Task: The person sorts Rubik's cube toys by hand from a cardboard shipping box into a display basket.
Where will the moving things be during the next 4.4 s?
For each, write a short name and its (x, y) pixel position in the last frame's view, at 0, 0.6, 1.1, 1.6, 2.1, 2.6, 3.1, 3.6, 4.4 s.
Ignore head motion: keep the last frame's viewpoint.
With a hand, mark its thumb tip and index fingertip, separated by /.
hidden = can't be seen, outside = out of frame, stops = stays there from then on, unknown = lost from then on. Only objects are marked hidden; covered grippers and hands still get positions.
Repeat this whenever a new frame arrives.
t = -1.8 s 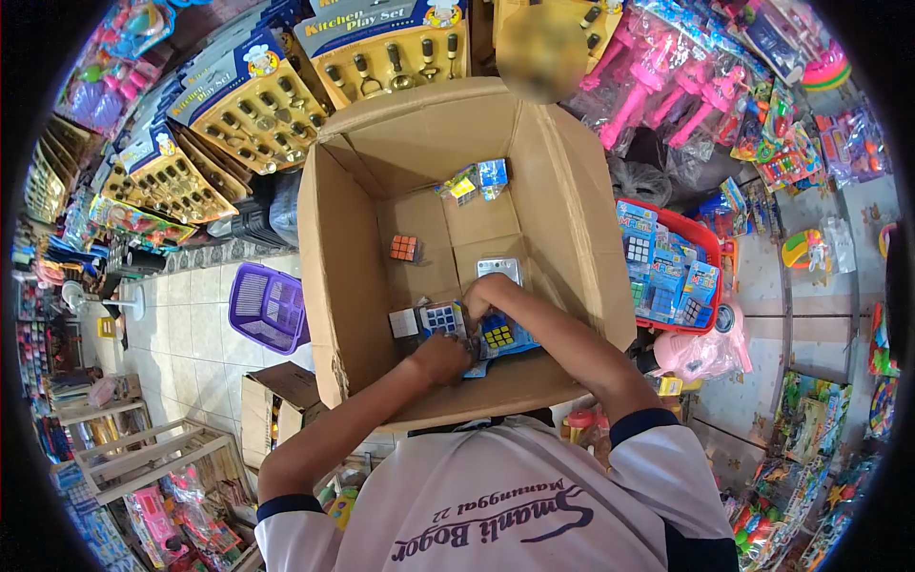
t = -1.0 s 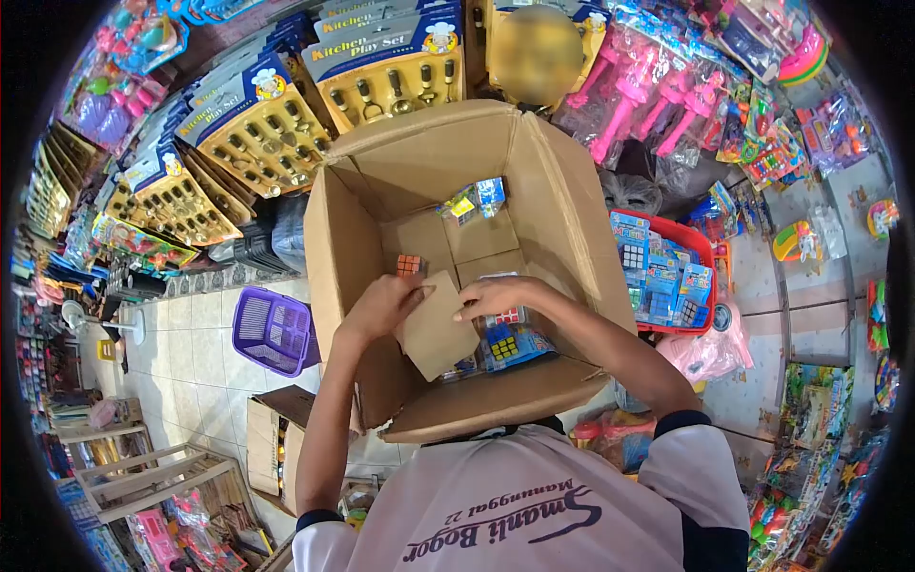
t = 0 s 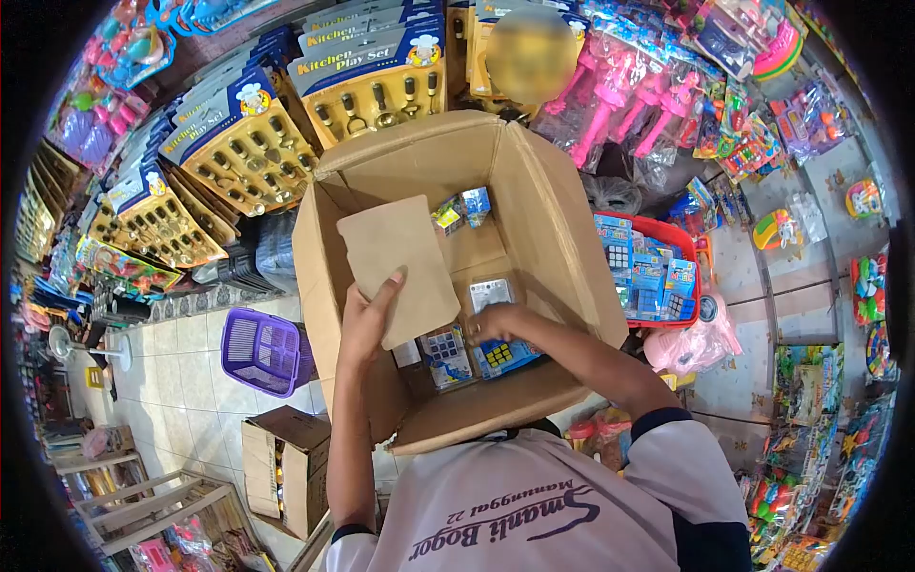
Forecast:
Rubik's cube on blue card with brown back: (399, 270) (389, 282) (406, 267) (524, 297) (641, 304) (719, 300) (715, 277) (666, 248) (653, 248)
Rubik's cube on blue card with brown back: (505, 353) (504, 360) (554, 338) (668, 390) (746, 350) (746, 315) (736, 282) (717, 251) (681, 258)
left hand: (401, 273)/(403, 266) (382, 296)/(386, 287) (390, 297)/(401, 278) (518, 347)/(515, 310) (641, 341)/(636, 321) (730, 344)/(722, 296) (727, 306)/(720, 275) (671, 267)/(670, 239) (670, 274)/(661, 244)
right hand: (470, 346)/(475, 335) (483, 368)/(490, 349) (579, 345)/(547, 301) (696, 423)/(692, 377) (734, 375)/(760, 346) (742, 334)/(751, 308) (741, 293)/(739, 278) (723, 260)/(726, 248) (687, 277)/(692, 251)

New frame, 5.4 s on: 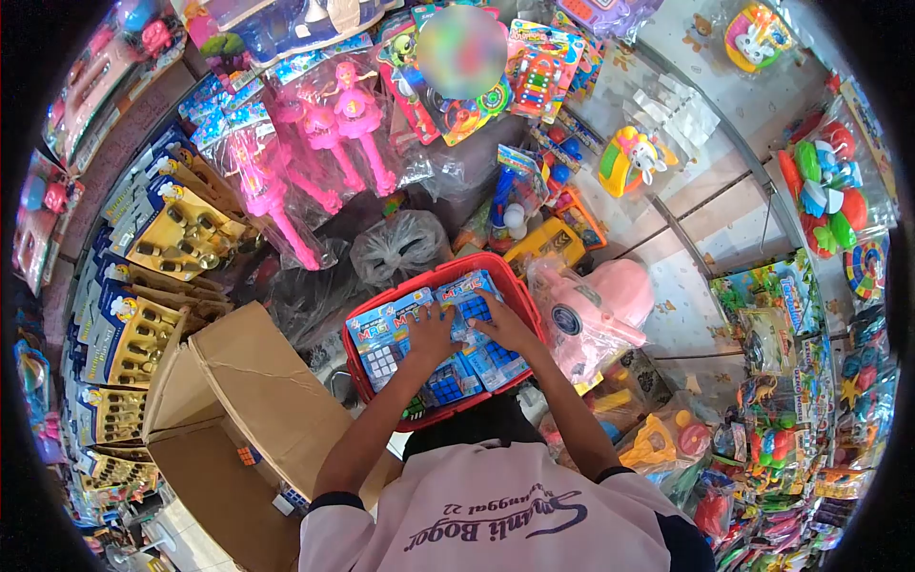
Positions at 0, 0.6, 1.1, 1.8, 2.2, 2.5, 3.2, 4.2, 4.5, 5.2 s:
Rubik's cube in clear blister pack with white back: (314, 452) (314, 452) (314, 452) (314, 452) (314, 452) (314, 452) (314, 452) (309, 459) (321, 451) (226, 474)
left hand: (464, 349)/(450, 307) (468, 345)/(449, 303) (516, 411)/(505, 409) (467, 502)/(464, 503) (434, 529)/(431, 525) (345, 567)/(344, 563) outside (261, 550)/(255, 532) (249, 489)/(244, 473) (217, 475)/(224, 467)
right hand: (472, 322)/(478, 290) (491, 321)/(497, 293) (547, 407)/(544, 405) (536, 453)/(534, 454) (486, 476)/(488, 471) (446, 498)/(444, 493) (290, 564)/(284, 554) (287, 453)/(291, 434) (305, 442)/(301, 431) (205, 458)/(212, 455)

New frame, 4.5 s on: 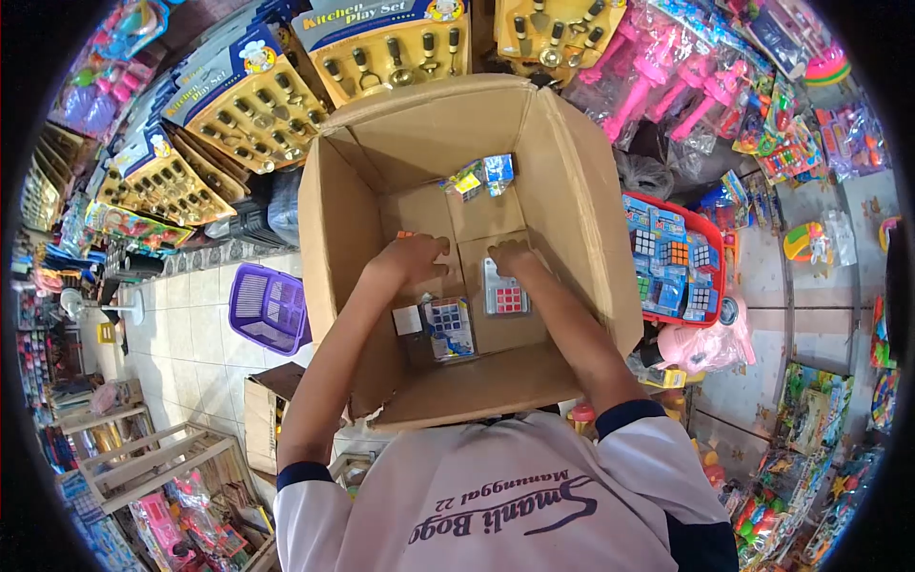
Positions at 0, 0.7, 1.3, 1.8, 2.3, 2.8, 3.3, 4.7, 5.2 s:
Rubik's cube in clear blister pack with white back: (505, 287) (444, 234) (368, 213) (363, 211) (403, 229) (603, 293) (698, 292) (714, 202) (715, 220)
Rubik's cube in clear blister pack with blue and white card: (449, 327) (449, 327) (452, 330) (449, 330) (553, 321) (710, 383) (735, 382) (732, 270) (737, 269)
left hand: (446, 271)/(442, 252) (429, 229)/(429, 229) (345, 210)/(352, 199) (339, 211)/(350, 199) (374, 220)/(384, 209) (583, 264)/(585, 255) (688, 267)/(693, 281) (719, 208)/(704, 195) (721, 230)/(709, 218)
right hand: (501, 268)/(495, 257) (437, 197)/(434, 204) (460, 330)/(440, 300) (463, 330)/(431, 298) (576, 335)/(584, 278) (711, 409)/(707, 373) (735, 403)/(729, 374) (737, 275)/(737, 264) (735, 274)/(741, 264)

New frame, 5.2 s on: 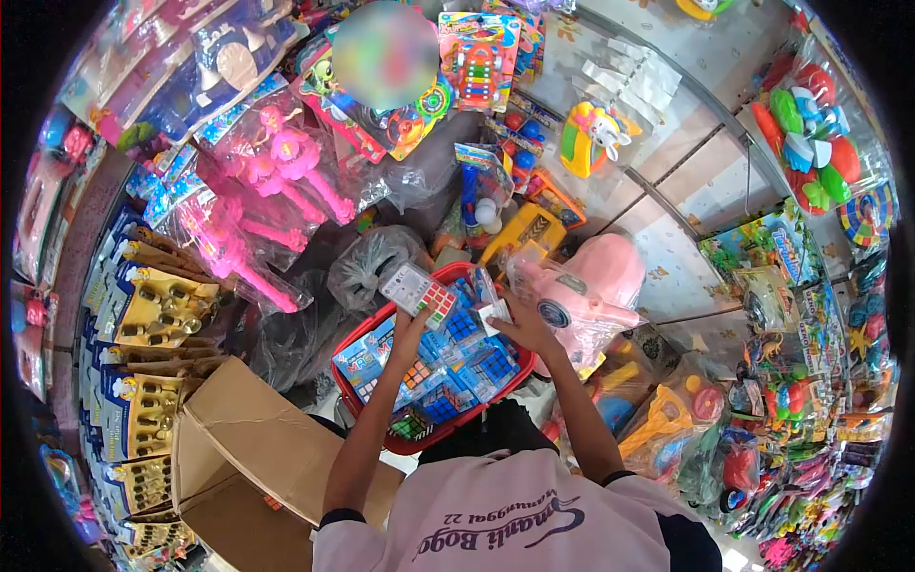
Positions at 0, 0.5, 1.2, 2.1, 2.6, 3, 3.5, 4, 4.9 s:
Rubik's cube in clear blister pack with white back: (419, 295) (417, 297) (416, 297) (416, 294) (414, 289) (452, 286) (535, 321) (518, 345) (514, 343)
Rubik's cube in clear blister pack with blue and white card: (493, 310) (505, 312) (512, 311) (490, 299) (486, 306) stops
left hand: (430, 304)/(419, 290) (425, 305)/(417, 292) (422, 305)/(414, 292) (422, 303)/(418, 293) (417, 302)/(412, 291) (463, 311)/(456, 285) (475, 321)/(472, 308) (497, 360)/(492, 317) (496, 353)/(486, 323)
right hand: (495, 320)/(502, 289) (518, 339)/(527, 325) (512, 320)/(508, 303) (496, 306)/(501, 284) (500, 308)/(503, 293) (491, 308)/(485, 294) (551, 333)/(559, 305) (510, 357)/(524, 328) (523, 354)/(528, 331)

